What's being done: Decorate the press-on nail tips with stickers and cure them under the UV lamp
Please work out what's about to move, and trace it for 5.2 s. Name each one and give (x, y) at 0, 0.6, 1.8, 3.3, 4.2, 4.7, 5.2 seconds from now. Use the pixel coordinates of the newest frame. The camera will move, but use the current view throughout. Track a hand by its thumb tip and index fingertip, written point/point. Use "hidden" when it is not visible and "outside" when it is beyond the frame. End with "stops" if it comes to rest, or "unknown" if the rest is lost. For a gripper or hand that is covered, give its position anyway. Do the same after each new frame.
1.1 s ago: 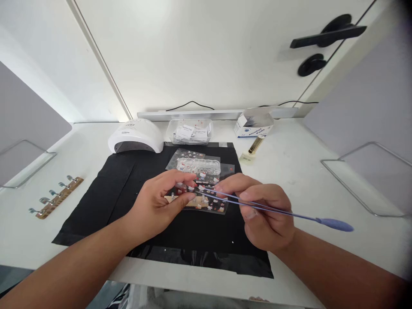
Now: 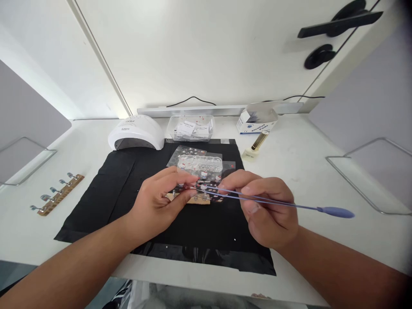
purple tweezers: (277, 202) (276, 203) (274, 198) (243, 175) (233, 173) stops
clear cartoon sticker sheet: (203, 187) (204, 189) (203, 190) (174, 164) stops
left hand: (193, 192)/(199, 182) (192, 191)/(197, 187) (195, 194)/(199, 184) (194, 205)/(195, 191) stops
right hand: (245, 203)/(245, 193) (243, 204)/(243, 194) (244, 199)/(242, 195) (226, 177)/(227, 179) (221, 174)/(222, 177) stops

